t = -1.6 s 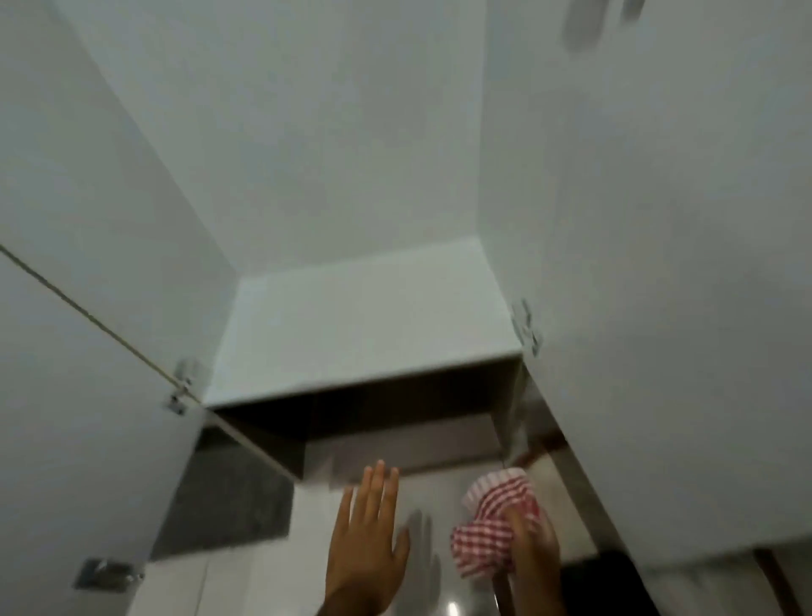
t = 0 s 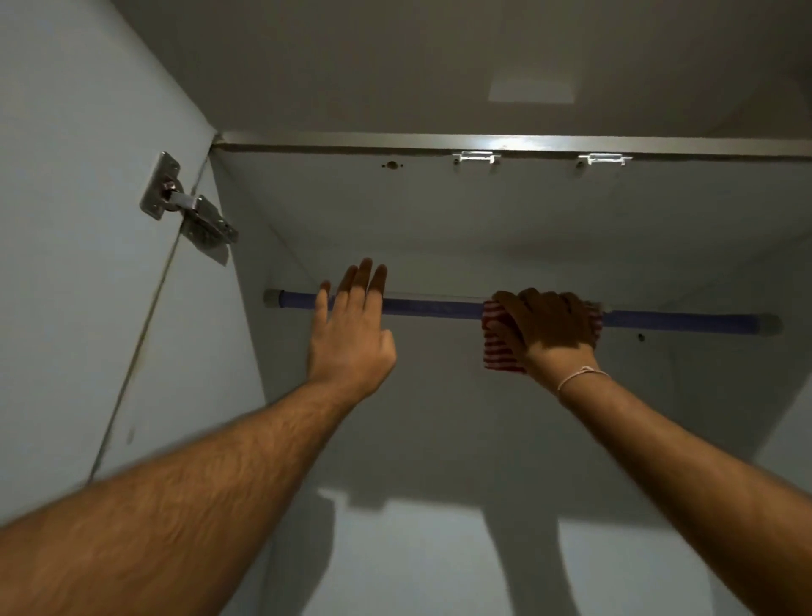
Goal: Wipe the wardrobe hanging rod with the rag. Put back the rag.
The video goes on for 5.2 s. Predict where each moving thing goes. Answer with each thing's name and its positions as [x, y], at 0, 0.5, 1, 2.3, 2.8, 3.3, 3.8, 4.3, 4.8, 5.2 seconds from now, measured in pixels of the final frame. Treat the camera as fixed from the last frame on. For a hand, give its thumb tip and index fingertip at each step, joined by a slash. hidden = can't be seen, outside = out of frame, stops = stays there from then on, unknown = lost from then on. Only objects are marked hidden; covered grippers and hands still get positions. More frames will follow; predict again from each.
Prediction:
red and white checkered rag: [533, 330] [433, 325] [341, 321] [719, 329] [644, 454] outside hidden hidden hidden hidden
left hand: [379, 329]/[373, 263] [359, 295]/[356, 260] [296, 281]/[289, 302] [501, 327]/[504, 303] [475, 425]/[473, 370] outside/[446, 614] unknown

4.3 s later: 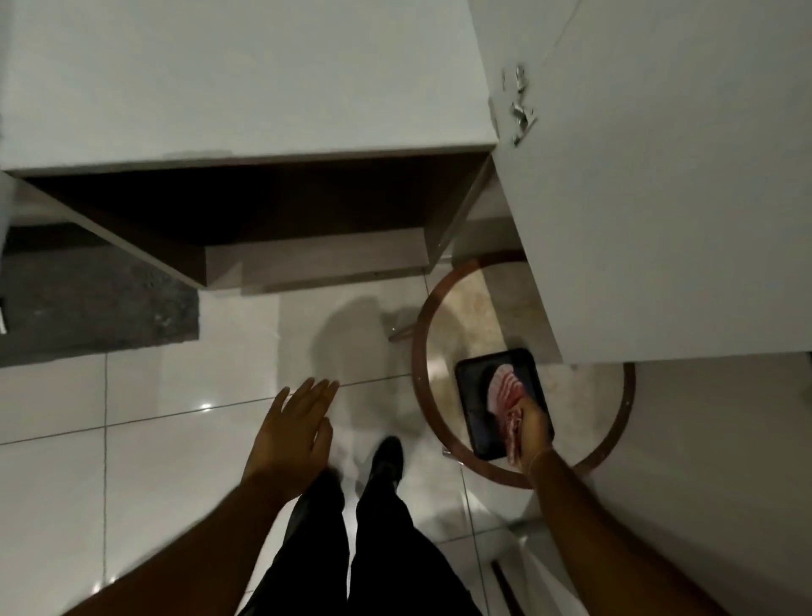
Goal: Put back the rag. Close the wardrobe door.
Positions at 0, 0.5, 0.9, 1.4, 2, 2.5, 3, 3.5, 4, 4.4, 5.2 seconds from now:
red and white checkered rag: [439, 337] [492, 417] [492, 417] hidden hidden hidden hidden hidden hidden hidden hidden
left hand: [325, 421]/[335, 383] [312, 428]/[298, 380] [206, 208]/[119, 90] unknown

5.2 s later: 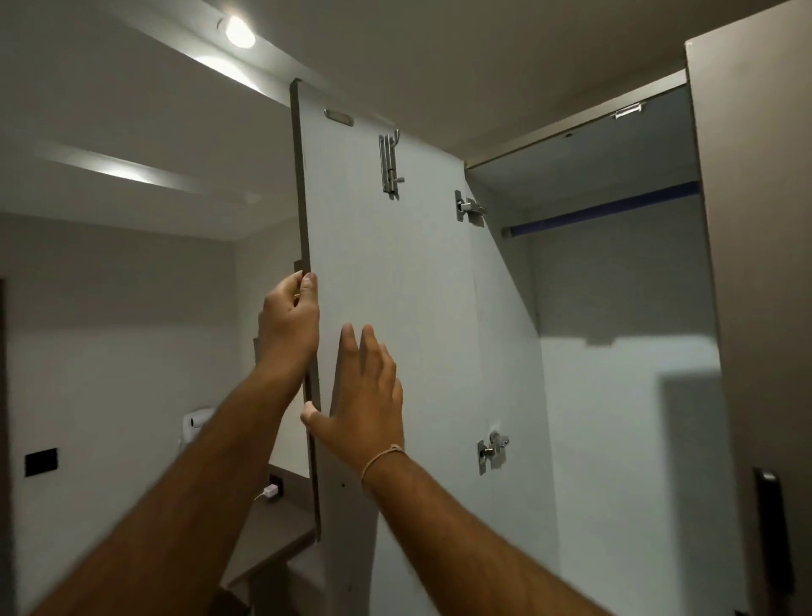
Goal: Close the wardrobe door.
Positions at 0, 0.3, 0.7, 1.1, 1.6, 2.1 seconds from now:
wardrobe door, brown outside and white inside: [393, 368] [403, 381] [509, 402] [562, 399] [568, 388] [571, 375]
left hand: [311, 273]/[316, 277] [341, 264]/[339, 275] [542, 257]/[517, 261] [696, 306]/[649, 273] [698, 370]/[684, 325] [703, 371]/[690, 320]
right hand: [296, 402]/[349, 324] [322, 414]/[370, 330] [531, 408]/[554, 347] [694, 404]/[703, 355] [700, 382]/[726, 322] [702, 380]/[720, 321]

